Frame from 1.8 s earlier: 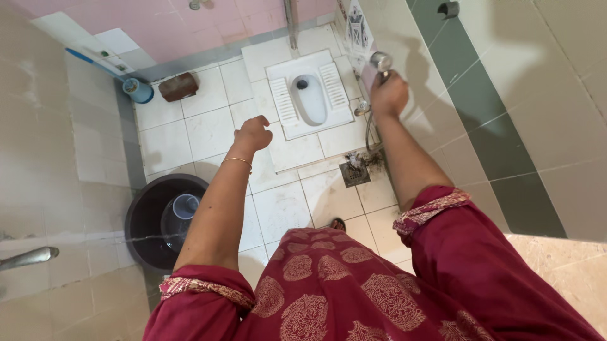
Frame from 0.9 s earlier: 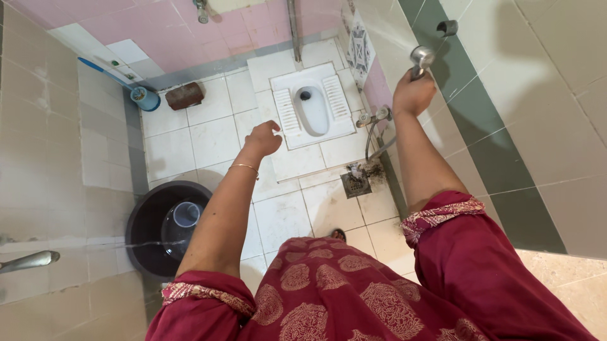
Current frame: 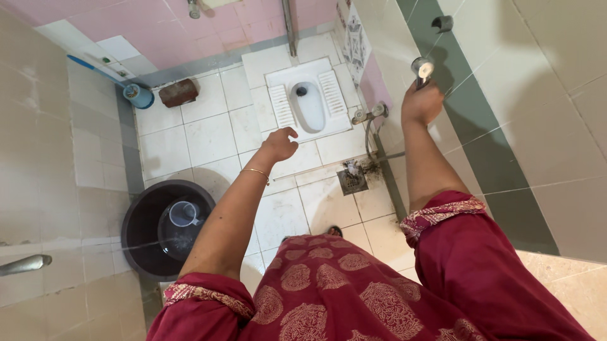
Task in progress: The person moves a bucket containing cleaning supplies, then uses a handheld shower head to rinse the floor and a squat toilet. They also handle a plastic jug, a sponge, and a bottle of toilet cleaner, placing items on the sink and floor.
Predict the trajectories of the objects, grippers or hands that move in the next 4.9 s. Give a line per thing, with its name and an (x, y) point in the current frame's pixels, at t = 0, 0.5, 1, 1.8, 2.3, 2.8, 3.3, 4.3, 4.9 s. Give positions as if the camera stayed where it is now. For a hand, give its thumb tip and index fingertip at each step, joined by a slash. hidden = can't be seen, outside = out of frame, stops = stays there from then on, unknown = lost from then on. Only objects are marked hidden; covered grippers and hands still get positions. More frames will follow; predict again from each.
chrome handheld spray head: (422, 73) (421, 74) (403, 86) (319, 122) (385, 73) (372, 66) (313, 58) (297, 75) (405, 89)
left hand: (293, 145)/(295, 137) (308, 140)/(308, 132) (314, 137)/(314, 127) (266, 132)/(268, 127) (259, 139)/(261, 137) (280, 142)/(282, 137) (292, 108)/(292, 107) (302, 106)/(297, 96) (393, 105)/(397, 101)
right hand: (415, 82)/(422, 86) (421, 83)/(427, 87) (408, 93)/(413, 98) (325, 128)/(331, 127) (382, 82)/(386, 87) (368, 75)/(375, 77) (313, 68)/(320, 70) (286, 78)/(293, 88) (392, 93)/(399, 98)

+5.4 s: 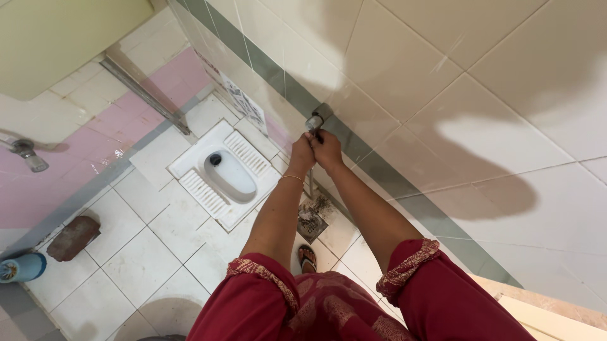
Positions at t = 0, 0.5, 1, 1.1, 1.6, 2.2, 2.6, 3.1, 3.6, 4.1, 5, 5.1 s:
left hand: (314, 137)/(314, 137) (311, 138)/(311, 142) (316, 129)/(314, 126) (317, 129)/(310, 123) (316, 130)/(307, 121) (247, 204)/(243, 182) (162, 315)/(146, 294) outside outside outside unknown
right hand: (308, 134)/(312, 137) (307, 134)/(312, 139) (314, 136)/(319, 138) (315, 133)/(319, 134) (317, 129)/(317, 132) (252, 168)/(245, 175) (168, 260)/(163, 272) outside outside outside unknown

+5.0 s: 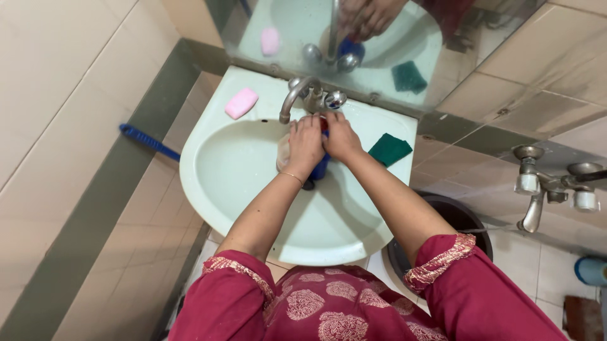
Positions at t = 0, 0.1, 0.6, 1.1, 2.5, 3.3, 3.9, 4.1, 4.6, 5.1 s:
blue toilet cleaner bottle with red cap: (321, 156) (322, 156) (325, 155) (346, 134) (540, 313) outside outside outside outside outside
left hand: (322, 136)/(316, 113) (320, 140)/(313, 116) (325, 150)/(314, 123) (357, 156)/(326, 115) outside outside outside outside outside outside
right hand: (323, 137)/(324, 114) (320, 139)/(323, 114) (320, 138)/(326, 127) (342, 114)/(351, 99) outside outside outside outside outside outside

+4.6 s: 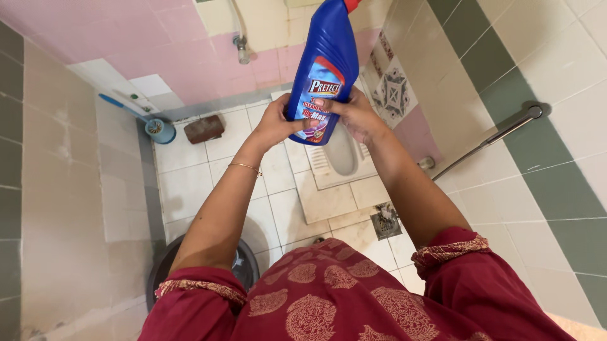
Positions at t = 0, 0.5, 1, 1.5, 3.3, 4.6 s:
blue toilet cleaner bottle with red cap: (324, 74) (339, 82) (344, 80) (345, 87) outside outside
left hand: (316, 124)/(307, 100) (330, 131)/(313, 94) (339, 72)/(335, 40) (346, 112)/(344, 76) (590, 321)/outside outside
right hand: (320, 102)/(325, 85) (326, 109)/(336, 91) (337, 117)/(341, 87) (336, 126)/(345, 93) unknown

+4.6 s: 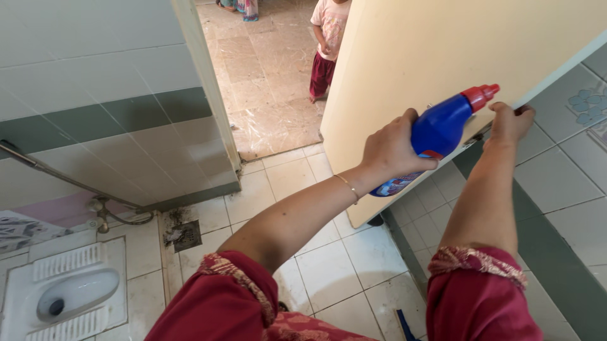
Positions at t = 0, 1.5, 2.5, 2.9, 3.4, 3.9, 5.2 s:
blue toilet cleaner bottle with red cap: (436, 137) (80, 233) outside outside outside outside outside
cream bathroom door: (446, 71) (250, 136) hidden hidden hidden hidden hidden
left hand: (434, 165)/(415, 126) (112, 239)/(59, 224) outside outside outside outside outside
right hand: (493, 106)/(518, 102) (92, 226)/(66, 188) outside outside outside outside outside

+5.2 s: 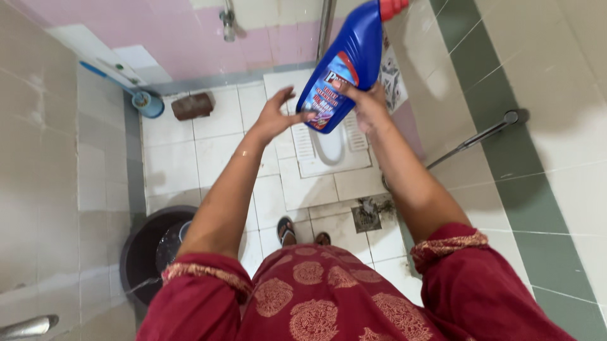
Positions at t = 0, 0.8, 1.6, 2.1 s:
blue toilet cleaner bottle with red cap: (346, 68) (301, 69) (309, 58) (315, 57)
left hand: (311, 119)/(291, 87) (306, 96)/(288, 71) (306, 66)/(289, 49) (313, 70)/(296, 55)
right hand: (336, 86)/(344, 71) (294, 85)/(307, 61) (310, 67)/(315, 49) (315, 69)/(321, 54)

